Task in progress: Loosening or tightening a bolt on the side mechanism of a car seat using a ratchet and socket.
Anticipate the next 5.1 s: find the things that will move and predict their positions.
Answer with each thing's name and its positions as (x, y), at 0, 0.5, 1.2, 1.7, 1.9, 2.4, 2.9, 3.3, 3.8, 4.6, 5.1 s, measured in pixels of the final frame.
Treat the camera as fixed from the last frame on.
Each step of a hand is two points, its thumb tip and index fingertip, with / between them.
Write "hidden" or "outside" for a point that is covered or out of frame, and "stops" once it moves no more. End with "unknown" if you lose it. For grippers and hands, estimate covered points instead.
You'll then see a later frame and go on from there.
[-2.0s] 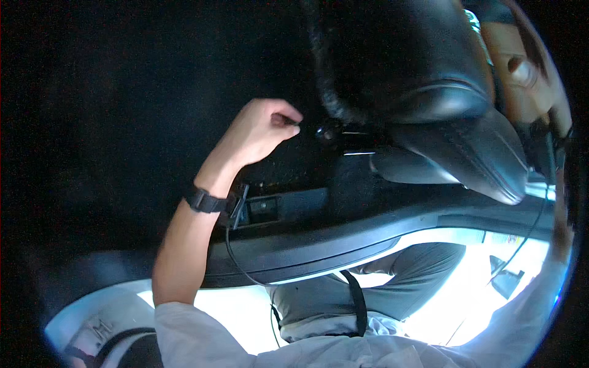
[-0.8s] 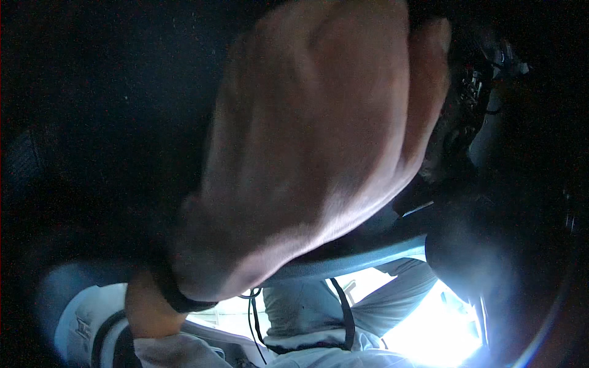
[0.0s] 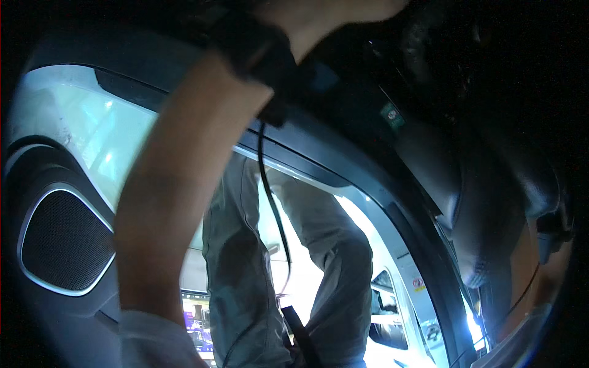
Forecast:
left hand: outside (441, 27)/(429, 25) (335, 16)/(322, 11) (389, 48)/(379, 46) (395, 51)/(385, 45) (370, 34)/(370, 35) (366, 42)/(366, 39) (355, 47)/(354, 43) (353, 39)/(347, 22) (366, 53)/(370, 53) (372, 42)/(367, 46)

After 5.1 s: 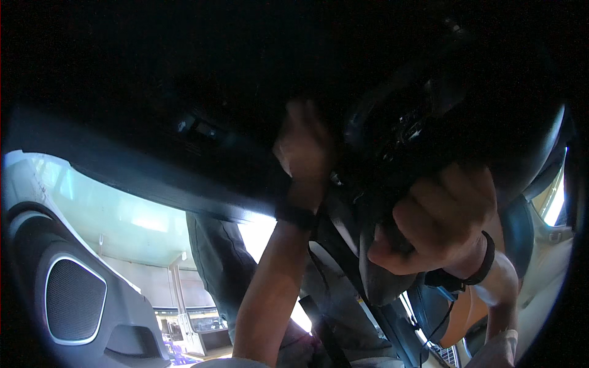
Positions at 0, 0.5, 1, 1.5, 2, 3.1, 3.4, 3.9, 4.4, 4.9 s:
left hand: (312, 109)/(307, 110) (296, 97)/(301, 89) (317, 119)/(317, 107) (319, 124)/(316, 123) (304, 120)/(311, 119) (325, 124)/(315, 122) (319, 123)/(317, 116) (322, 123)/(319, 117) (320, 123)/(314, 119) (318, 124)/(317, 114)
right hand: (382, 228)/(417, 225) (386, 224)/(422, 228) (377, 227)/(419, 226) (387, 228)/(417, 228) (384, 219)/(416, 223) (388, 225)/(419, 222) (383, 222)/(414, 220) (382, 219)/(415, 214) (381, 215)/(412, 213) (380, 212)/(408, 210)

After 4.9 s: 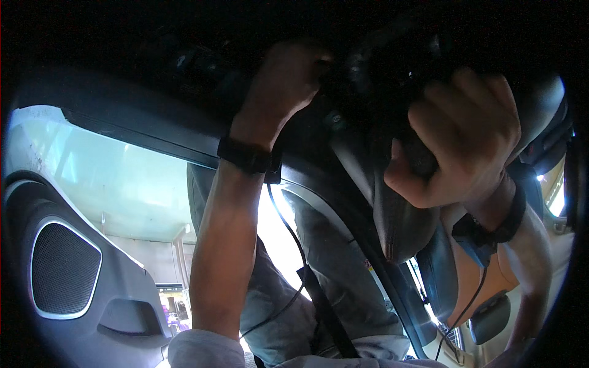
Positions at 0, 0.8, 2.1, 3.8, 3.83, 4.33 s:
left hand: (327, 68)/(326, 61) (331, 62)/(328, 57) (328, 61)/(336, 59) (315, 56)/(314, 54) stops
right hand: (403, 139)/(433, 135) (407, 141)/(436, 139) (405, 140)/(436, 132) (406, 135)/(429, 124) (405, 136)/(430, 124) (403, 134)/(432, 119)

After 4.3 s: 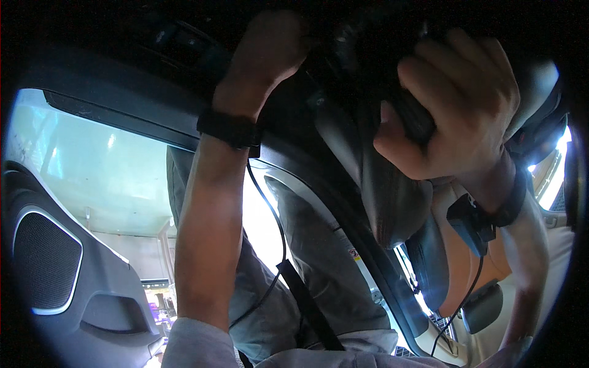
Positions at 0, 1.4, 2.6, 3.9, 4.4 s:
chrome ratchet wrench with socket and black grip: hidden hidden (470, 145) (226, 250) hidden
left hand: (300, 38)/(300, 36) (304, 40)/(295, 35) (257, 246)/(262, 235) (215, 230)/(248, 193) outside
right hand: (389, 107)/(419, 91) (391, 112)/(434, 104) (459, 145)/(454, 139) (376, 294)/(389, 292) (464, 40)/(476, 46)

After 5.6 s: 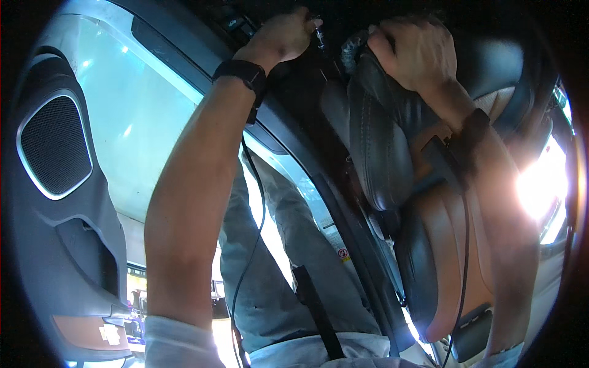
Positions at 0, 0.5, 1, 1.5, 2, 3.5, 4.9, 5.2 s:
chrome ratchet wrench with socket and black grip: (313, 26) (294, 28) (330, 34) (317, 32) (315, 39) (305, 55) (295, 71) (300, 70)
left hand: (315, 22)/(305, 17) (292, 32)/(300, 23) (333, 43)/(311, 30) (327, 48)/(315, 28) (315, 61)/(317, 39) (299, 95)/(283, 65) (293, 121)/(276, 93) (303, 122)/(286, 97)

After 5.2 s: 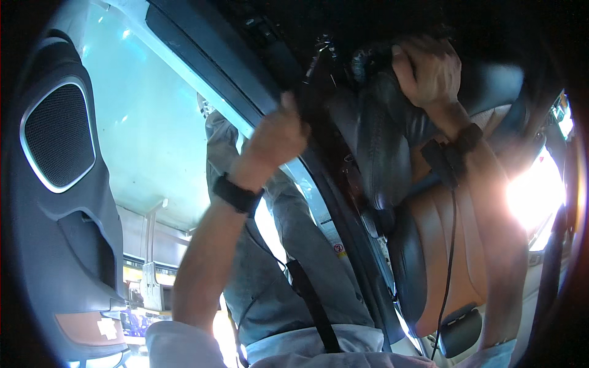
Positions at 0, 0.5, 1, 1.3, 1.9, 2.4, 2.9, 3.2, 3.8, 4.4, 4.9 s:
chrome ratchet wrench with socket and black grip: (311, 72) (335, 40) (335, 46) (335, 49) (334, 55) (309, 38) (321, 37) (326, 40) (332, 41) (325, 37) (333, 44)
left hand: (311, 121)/(295, 97) (335, 37)/(317, 24) (328, 53)/(322, 30) (332, 52)/(322, 28) (333, 58)/(323, 46) (321, 35)/(302, 29) (328, 40)/(315, 25) (331, 44)/(326, 29) (342, 42)/(323, 39) (340, 39)/(323, 29) (346, 40)/(337, 29)

